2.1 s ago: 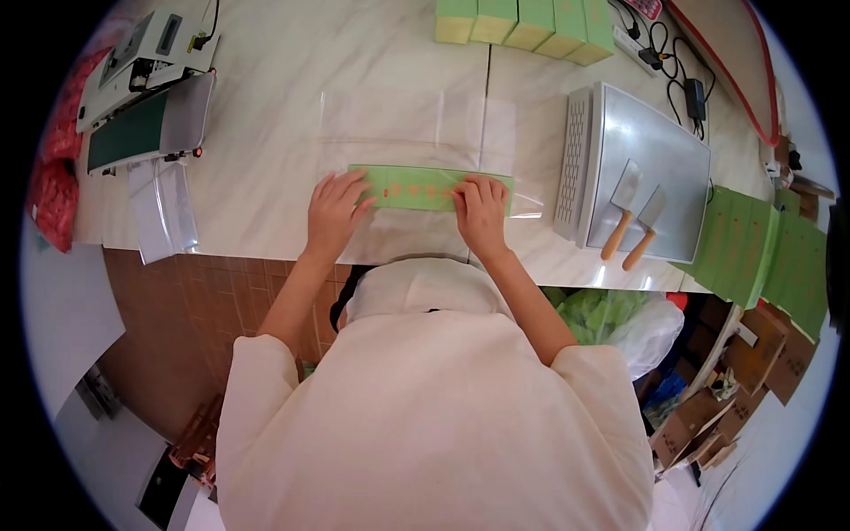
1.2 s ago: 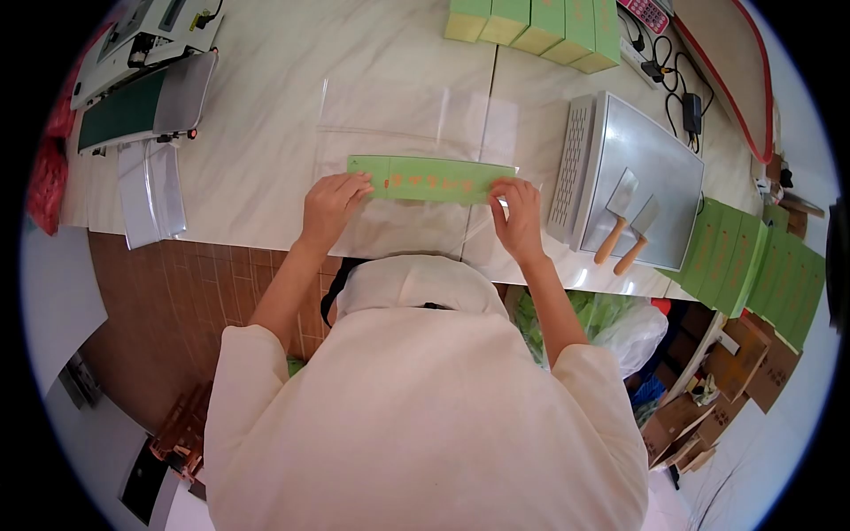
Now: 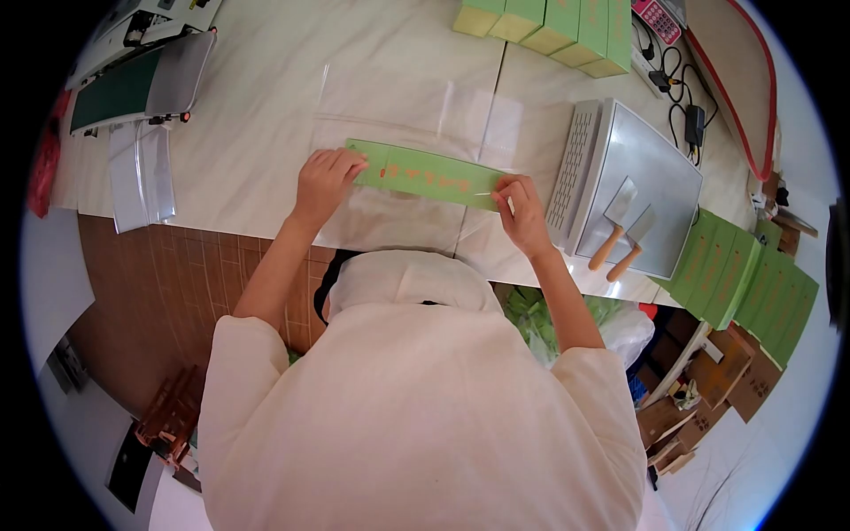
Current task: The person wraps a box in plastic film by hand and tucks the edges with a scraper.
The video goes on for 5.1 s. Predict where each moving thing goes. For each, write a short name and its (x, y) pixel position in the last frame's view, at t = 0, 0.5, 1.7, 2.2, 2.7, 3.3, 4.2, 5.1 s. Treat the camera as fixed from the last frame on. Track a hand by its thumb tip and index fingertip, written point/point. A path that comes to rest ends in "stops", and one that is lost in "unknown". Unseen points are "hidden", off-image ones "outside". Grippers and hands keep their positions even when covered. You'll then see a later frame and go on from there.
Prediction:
left hand: (365, 165)/(355, 164) (365, 162)/(356, 162) (368, 159)/(357, 161) (296, 131)/(293, 135) (347, 154)/(344, 154) (345, 149)/(341, 158) (376, 171)/(379, 143) (380, 158)/(379, 142)
right hand: (496, 195)/(504, 195) (494, 194)/(503, 195) (410, 207)/(397, 179) (394, 201)/(386, 161) (394, 201)/(387, 158) (399, 192)/(393, 155) (391, 208)/(386, 156) (610, 235)/(625, 245)

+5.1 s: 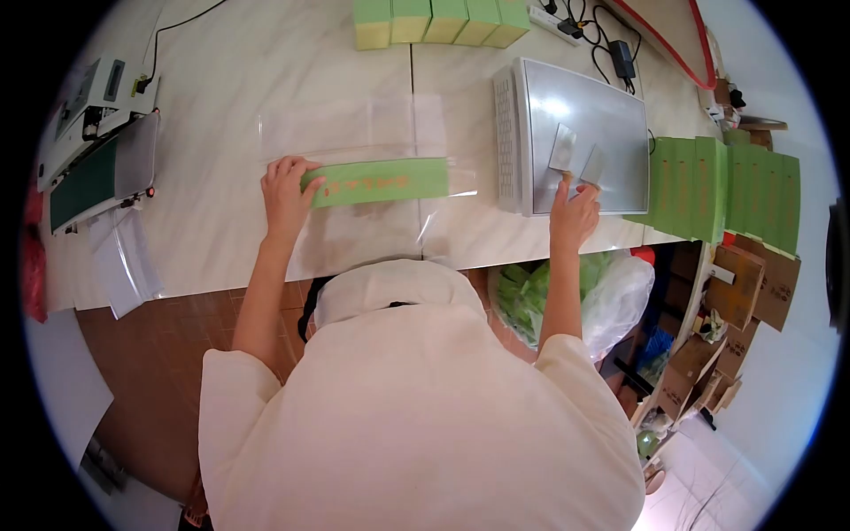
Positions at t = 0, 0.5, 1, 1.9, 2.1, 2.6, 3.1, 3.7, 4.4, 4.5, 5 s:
clear plastic film sheet: (375, 210) (371, 210) (372, 205) (370, 210) (369, 212) (362, 211) (366, 209) (353, 209) (348, 200) stops
wide metal scraper with wooden handle: (562, 170) (560, 168) (394, 204) (393, 198) (395, 222) (438, 213) (453, 213) (333, 209) (336, 161) (341, 158) (377, 190)
left hand: (320, 180)/(314, 166) (319, 180)/(315, 167) (319, 180)/(314, 166) (321, 179)/(318, 166) (321, 179)/(317, 166) (322, 178)/(316, 165) (316, 178)/(311, 165) (279, 188)/(289, 192) stops
right hand: (561, 183)/(579, 188) (555, 178)/(569, 187) (410, 202)/(412, 197) (396, 218)/(402, 215) (392, 236)/(403, 234) (432, 225)/(443, 230) (446, 225)/(457, 229) (349, 210)/(355, 205) (347, 169)/(354, 164) (351, 167)/(361, 164) (388, 204)/(394, 198)

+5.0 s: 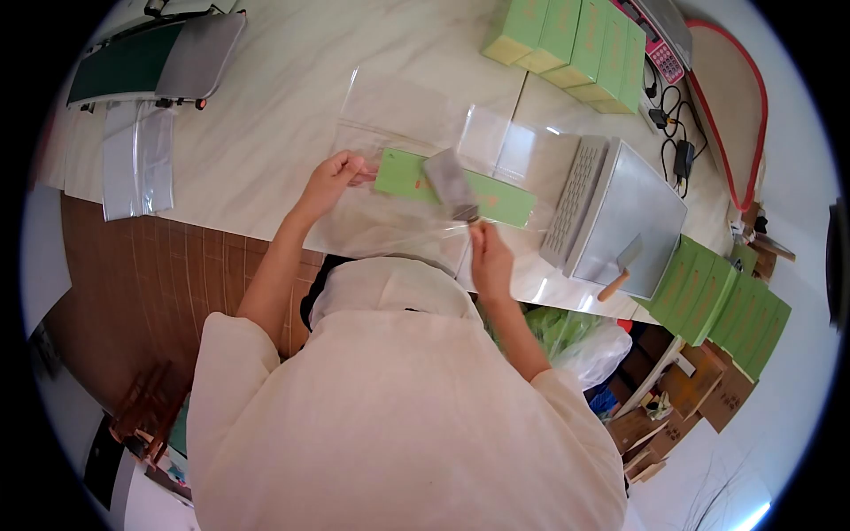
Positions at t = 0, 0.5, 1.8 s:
wide metal scraper with wooden handle: (466, 212) (438, 225) (514, 167)
right hand: (471, 230)/(476, 225) (441, 243)/(445, 243) (515, 188)/(498, 198)

